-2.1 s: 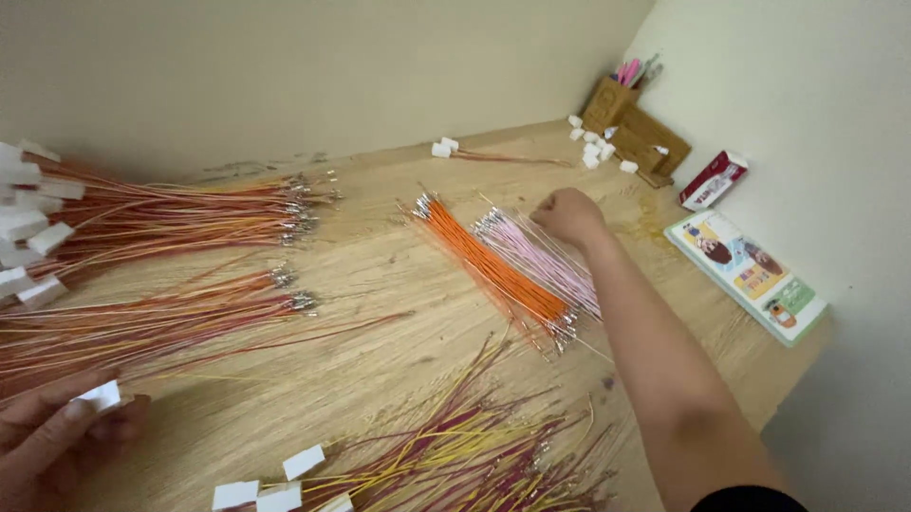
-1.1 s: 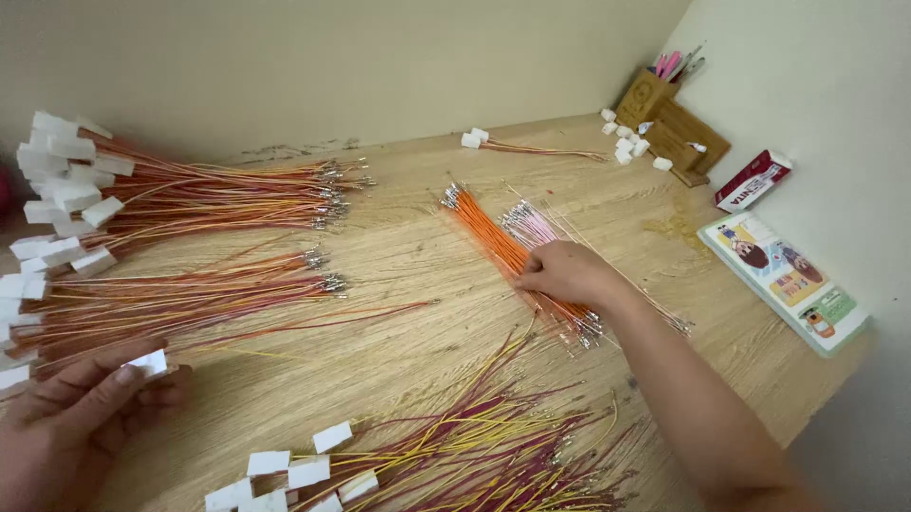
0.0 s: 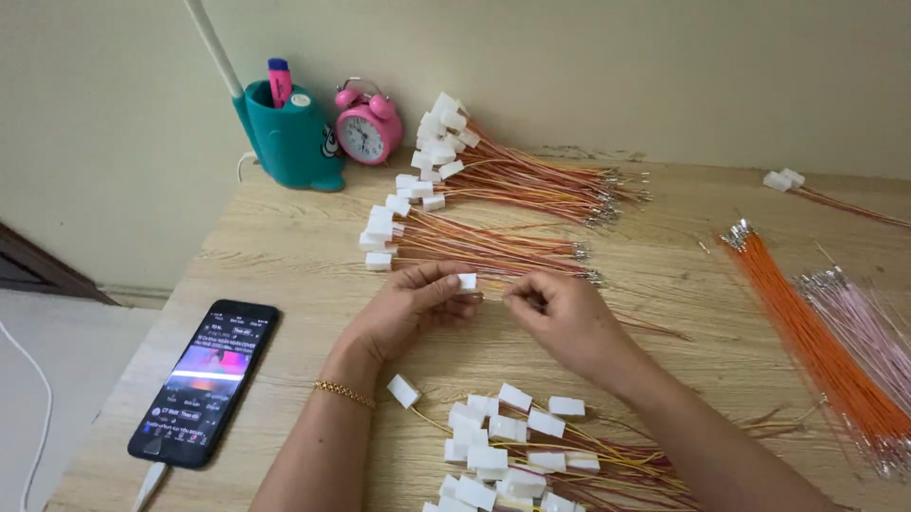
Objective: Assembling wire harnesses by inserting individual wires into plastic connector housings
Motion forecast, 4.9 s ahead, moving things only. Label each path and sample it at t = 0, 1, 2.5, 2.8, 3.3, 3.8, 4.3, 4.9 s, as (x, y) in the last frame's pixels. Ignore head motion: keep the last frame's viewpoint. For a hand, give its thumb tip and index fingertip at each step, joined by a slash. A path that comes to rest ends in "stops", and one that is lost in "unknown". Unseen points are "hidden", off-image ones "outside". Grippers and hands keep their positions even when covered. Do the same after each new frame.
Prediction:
right hand: (511, 311)/(506, 307) (505, 293)/(507, 295) (495, 295)/(496, 296) (495, 295)/(497, 296) (496, 297)/(492, 297) (494, 298)/(493, 301) (498, 297)/(495, 300) (496, 301)/(503, 283)

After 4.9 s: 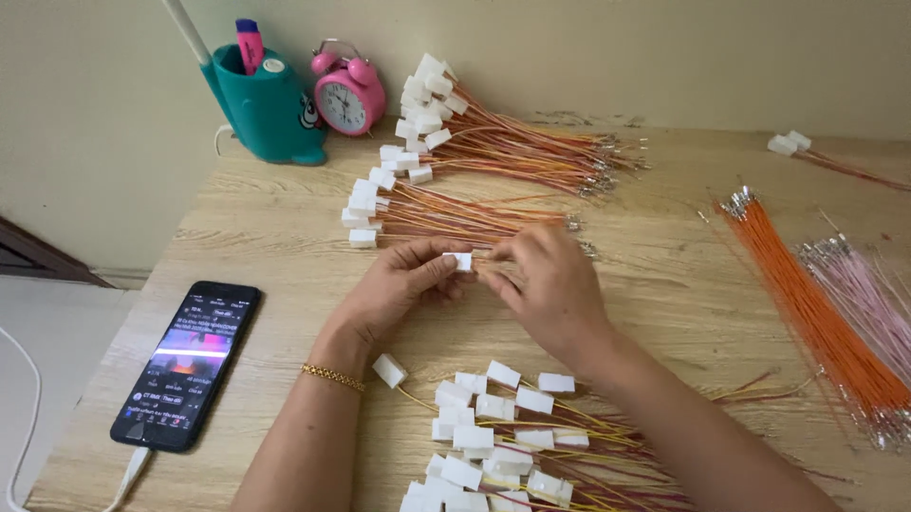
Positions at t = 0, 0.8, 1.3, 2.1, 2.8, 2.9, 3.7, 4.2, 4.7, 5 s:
white connector housing with wires: (460, 262) (358, 194) hidden hidden hidden hidden hidden hidden hidden hidden
white connector housing with wires: (555, 383) (555, 383) (552, 384) (515, 276) (444, 245) (448, 247) (455, 260) (454, 269) (452, 268) (460, 270)
single pink wire: (569, 294) (462, 221) hidden hidden hidden hidden hidden hidden hidden hidden
left hand: (453, 258)/(465, 247) (361, 199)/(349, 184) (434, 215)/(436, 193) (511, 286)/(520, 259) (438, 260)/(442, 238) (434, 252)/(440, 240) (445, 276)/(454, 251) (448, 266)/(455, 260) (447, 266)/(452, 260) (453, 262)/(457, 262)
right hand: (484, 276)/(491, 257) (522, 256)/(523, 235) (535, 382)/(550, 377) (548, 309)/(544, 314) (694, 314)/(682, 313) (701, 299)/(699, 295) (696, 291)/(695, 282) (706, 308)/(693, 286) (727, 233)/(733, 227) (734, 233)/(716, 200)

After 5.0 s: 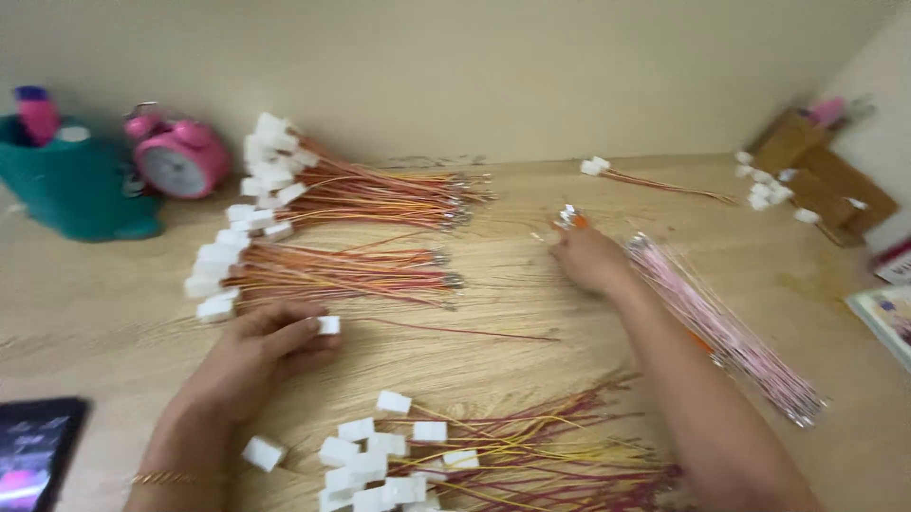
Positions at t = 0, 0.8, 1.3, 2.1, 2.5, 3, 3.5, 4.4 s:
single orange wire: (626, 299) (472, 329) (471, 327) (462, 325) (460, 328) (460, 331) (459, 335) (454, 346)
left hand: (316, 320)/(321, 319) (319, 317)/(327, 303) (319, 316)/(327, 304) (323, 316)/(331, 305) (318, 313)/(323, 302) (326, 319)/(333, 309) stops
right hand: (561, 246)/(545, 221) (373, 318)/(378, 317) (374, 319)/(381, 321) (359, 322)/(362, 325) (352, 321)/(349, 319) (353, 325)/(358, 324) (357, 319)/(362, 318) (346, 330)/(351, 327)

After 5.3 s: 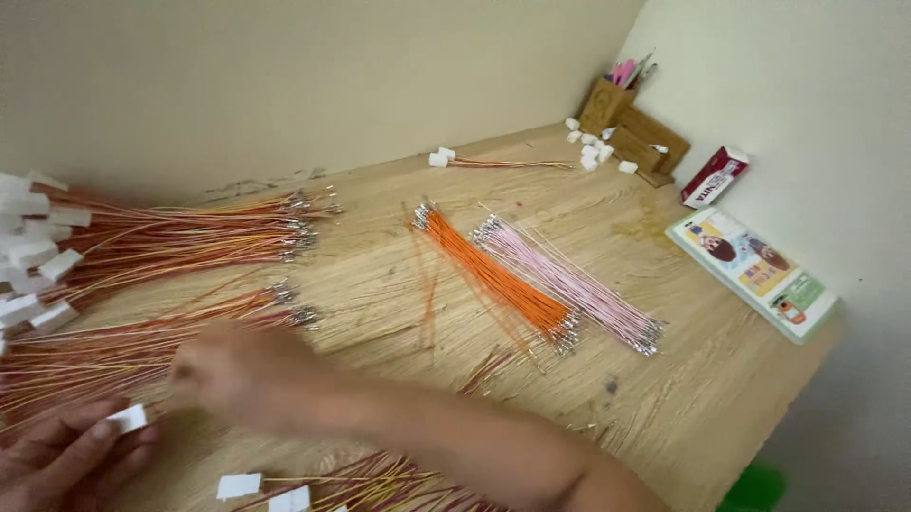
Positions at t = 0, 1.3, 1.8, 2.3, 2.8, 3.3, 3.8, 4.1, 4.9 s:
single pink wire: hidden (447, 327) (304, 399) (291, 406) (295, 397) (295, 397) (298, 398) (297, 399) (293, 383)
right hand: (165, 387)/(185, 396) (348, 300)/(339, 296) (196, 417)/(198, 410) (182, 425)/(186, 425) (173, 424)/(179, 423) (173, 423)/(181, 423) (178, 426)/(181, 425) (172, 432)/(167, 429) (179, 424)/(175, 425)

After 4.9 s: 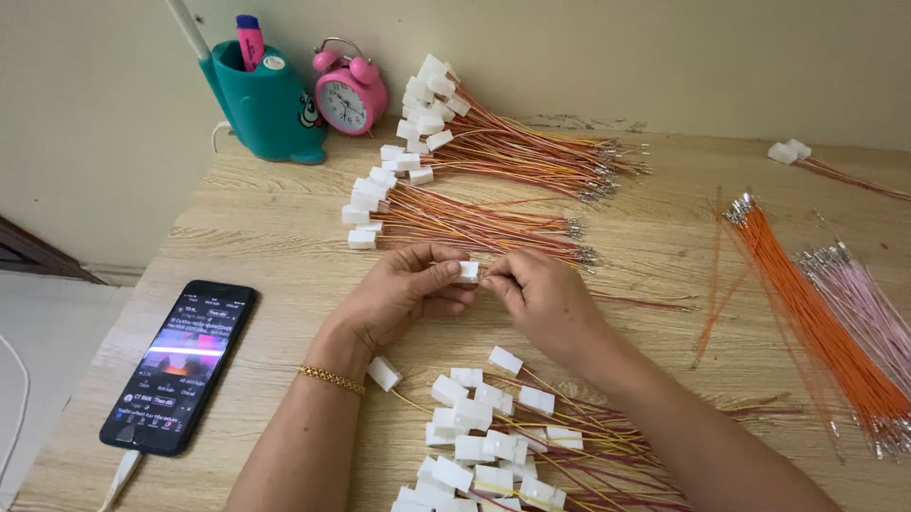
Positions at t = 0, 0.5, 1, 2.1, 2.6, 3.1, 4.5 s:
white connector housing with wires: (467, 270) (436, 238) (343, 206) (342, 235) stops
white connector housing with wires: (505, 360) (505, 360) (505, 360) (522, 301) (458, 262) (437, 250) (464, 261)
single orange wire: (588, 294) (549, 266) (466, 237) hidden hidden hidden hidden
single pink wire: (585, 300) (549, 269) (466, 239) hidden hidden hidden hidden
left hand: (459, 264)/(460, 260) (427, 237)/(432, 222) (346, 213)/(330, 191) (521, 310)/(536, 291) (451, 266)/(465, 255) (436, 254)/(442, 227) (462, 264)/(468, 247)
right hand: (494, 284)/(490, 282) (515, 280)/(513, 271) (548, 259)/(533, 243) (559, 355)/(557, 367) (675, 405)/(647, 401) (706, 370)/(688, 385) (596, 274)/(598, 281)

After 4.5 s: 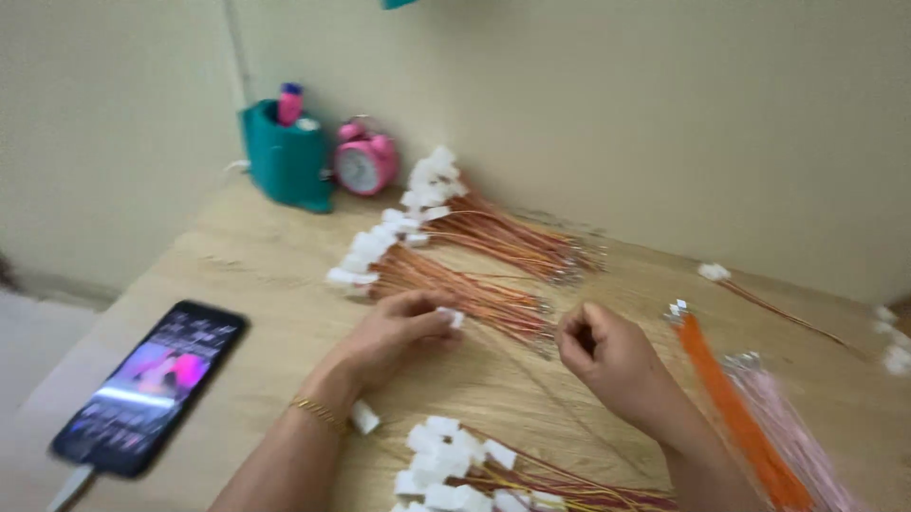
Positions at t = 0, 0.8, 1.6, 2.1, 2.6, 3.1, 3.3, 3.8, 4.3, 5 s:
white connector housing with wires: (450, 317) (457, 318) (450, 305) (450, 307) (455, 310) (457, 315) (455, 316) (431, 317) (449, 320) (432, 312)
single orange wire: (641, 391) (573, 360) (567, 341) (570, 344) (566, 338) (564, 340) (559, 346) (560, 345) (554, 347) (550, 345)
left hand: (450, 318)/(456, 305) (455, 305)/(461, 306) (443, 294)/(455, 289) (445, 302)/(458, 290) (451, 303)/(463, 292) (450, 309)/(461, 298) (453, 309)/(462, 298) (432, 317)/(445, 304) (447, 314)/(455, 302) (436, 316)/(448, 309)
right hand: (564, 342)/(565, 348) (484, 321)/(481, 317) (500, 318)/(500, 313) (504, 322)/(507, 322) (494, 322)/(496, 319) (488, 323)/(489, 326) (484, 325)/(489, 328) (485, 324)/(488, 326) (474, 331)/(478, 332) (472, 319)/(469, 317)

